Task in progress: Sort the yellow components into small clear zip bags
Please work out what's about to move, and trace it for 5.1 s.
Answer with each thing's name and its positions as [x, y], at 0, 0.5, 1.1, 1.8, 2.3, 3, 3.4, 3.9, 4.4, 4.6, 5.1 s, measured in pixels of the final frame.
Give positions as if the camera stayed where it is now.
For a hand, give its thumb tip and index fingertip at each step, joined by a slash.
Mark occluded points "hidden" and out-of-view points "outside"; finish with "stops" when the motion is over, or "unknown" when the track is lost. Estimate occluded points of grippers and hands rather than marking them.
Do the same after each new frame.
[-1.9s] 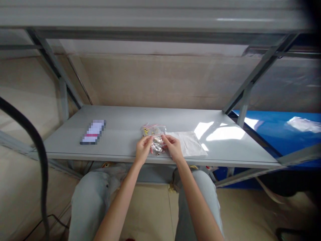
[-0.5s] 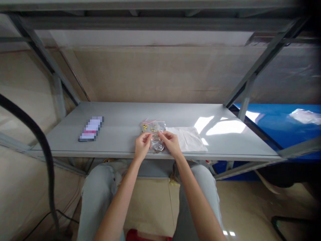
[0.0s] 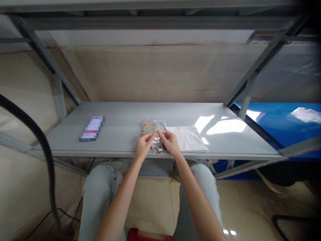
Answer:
white cloth: [188, 139] [188, 139] [188, 139] [188, 139] [198, 133] [201, 127] stops
stack of clear zip bags of yellow components: [153, 127] [153, 127] [153, 127] [153, 127] [153, 127] [154, 131] [153, 131] [150, 128] stops
small clear zip bag with components: [157, 143] [157, 144] [157, 147] [154, 148] [157, 130] hidden hidden hidden hidden hidden hidden
left hand: [156, 135]/[157, 136] [154, 136]/[156, 137] [155, 137]/[154, 142] [149, 138]/[151, 143] [154, 117]/[153, 119] [142, 130]/[142, 124] [142, 130]/[139, 129] [141, 129]/[138, 122] [143, 129]/[142, 131] [140, 127]/[139, 126] [141, 126]/[140, 128]
right hand: [159, 133]/[158, 135] [158, 134]/[157, 136] [155, 135]/[154, 137] [159, 137]/[157, 138] [177, 138]/[172, 134] [168, 131]/[165, 128] [160, 131]/[168, 124] [162, 123]/[161, 124] [158, 130]/[157, 128] [158, 130]/[158, 128] [162, 122]/[160, 123]

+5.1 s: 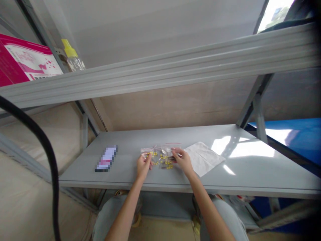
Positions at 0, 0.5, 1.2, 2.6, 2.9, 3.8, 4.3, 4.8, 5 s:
stack of clear zip bags of yellow components: [160, 157] [156, 161] [157, 160] [154, 163] stops
right hand: [172, 150]/[170, 150] [159, 158]/[159, 155] [172, 149]/[167, 155] [174, 153]/[175, 150] [159, 158]/[157, 156] [170, 155]/[171, 153] [172, 156]/[172, 151] [164, 153]/[162, 152] [160, 158]/[159, 153]

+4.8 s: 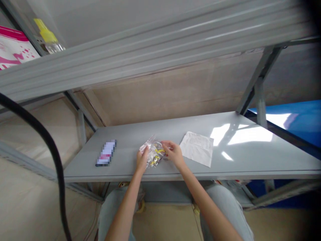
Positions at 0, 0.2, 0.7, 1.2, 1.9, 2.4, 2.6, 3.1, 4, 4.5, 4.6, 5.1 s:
left hand: [149, 147]/[150, 146] [146, 146]/[150, 145] [151, 148]/[151, 146] [150, 147]/[150, 145] [150, 148]/[152, 145] [155, 149]/[154, 147] [153, 148]/[154, 146] [150, 147]/[151, 145] [151, 147]/[152, 145] [147, 146]/[147, 144] [143, 145]/[143, 143] [144, 145]/[144, 143]
right hand: [163, 144]/[161, 143] [159, 149]/[158, 145] [164, 146]/[162, 146] [170, 149]/[172, 145] [164, 145]/[161, 144] [159, 150]/[158, 148] [163, 147]/[162, 143] [171, 150]/[174, 143] [163, 143]/[161, 142] [155, 149]/[152, 142] [159, 145]/[156, 139] [163, 149]/[161, 148]

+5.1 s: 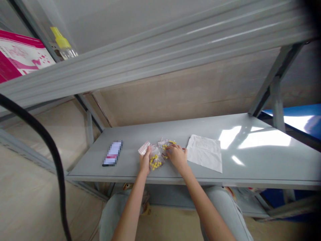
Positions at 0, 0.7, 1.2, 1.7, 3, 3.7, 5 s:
stack of clear zip bags of yellow components: [154, 157] [159, 159] [158, 159] [161, 159] [158, 159] stops
left hand: [150, 147]/[149, 144] [157, 150]/[156, 147] [155, 149]/[155, 147] [156, 149]/[157, 147] [156, 148]/[157, 148] [154, 148]/[156, 147] [157, 148]/[158, 147]
right hand: [169, 151]/[167, 150] [176, 153]/[176, 151] [177, 152]/[176, 153] [171, 150]/[170, 149] [162, 156]/[158, 154] [174, 151]/[177, 147] [158, 158]/[153, 155]

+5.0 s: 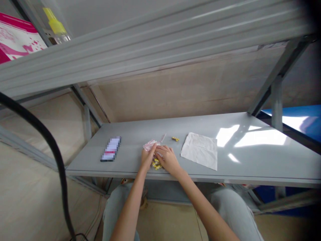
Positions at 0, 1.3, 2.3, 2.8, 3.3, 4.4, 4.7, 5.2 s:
stack of clear zip bags of yellow components: [155, 155] [158, 156] [155, 153] [159, 154] [162, 148] [157, 152] [157, 152] [163, 149]
left hand: [156, 145]/[157, 143] [154, 145]/[156, 144] [153, 144]/[156, 150] [160, 149]/[160, 148] [158, 139]/[160, 143] [158, 146]/[156, 142] [157, 143]/[158, 142] [160, 144]/[161, 148]
right hand: [157, 155]/[151, 151] [169, 149]/[170, 144] [155, 160]/[150, 158] [161, 156]/[157, 154] [164, 148]/[164, 145] [166, 146]/[165, 140] [158, 151]/[160, 150] [167, 149]/[166, 147]

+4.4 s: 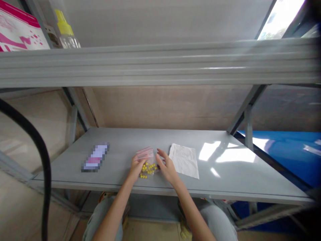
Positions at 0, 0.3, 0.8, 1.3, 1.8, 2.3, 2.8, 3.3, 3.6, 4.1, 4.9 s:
white cloth: [184, 160] [184, 160] [184, 160] [184, 160] [184, 160] [184, 160] [185, 158] [188, 163] [180, 162] [177, 163] [177, 163]
stack of clear zip bags of yellow components: [147, 164] [147, 163] [153, 162] [148, 163] [148, 166] [146, 164] [141, 157] [143, 158] [141, 159] [140, 162] [140, 162]
left hand: [149, 157]/[148, 153] [149, 154]/[149, 153] [152, 155]/[152, 159] [150, 156]/[150, 156] [151, 156]/[151, 155] [148, 153]/[148, 154] [142, 150]/[138, 147] [147, 162]/[148, 155] [143, 163]/[145, 159] [123, 161]/[124, 157] [126, 158]/[128, 160]
right hand: [158, 158]/[157, 152] [149, 163]/[151, 161] [158, 161]/[157, 159] [151, 163]/[150, 157] [154, 161]/[150, 162] [154, 163]/[153, 156] [182, 165]/[179, 160] [175, 166]/[180, 161] [168, 168]/[172, 160] [183, 158]/[182, 154] [203, 166]/[200, 160]

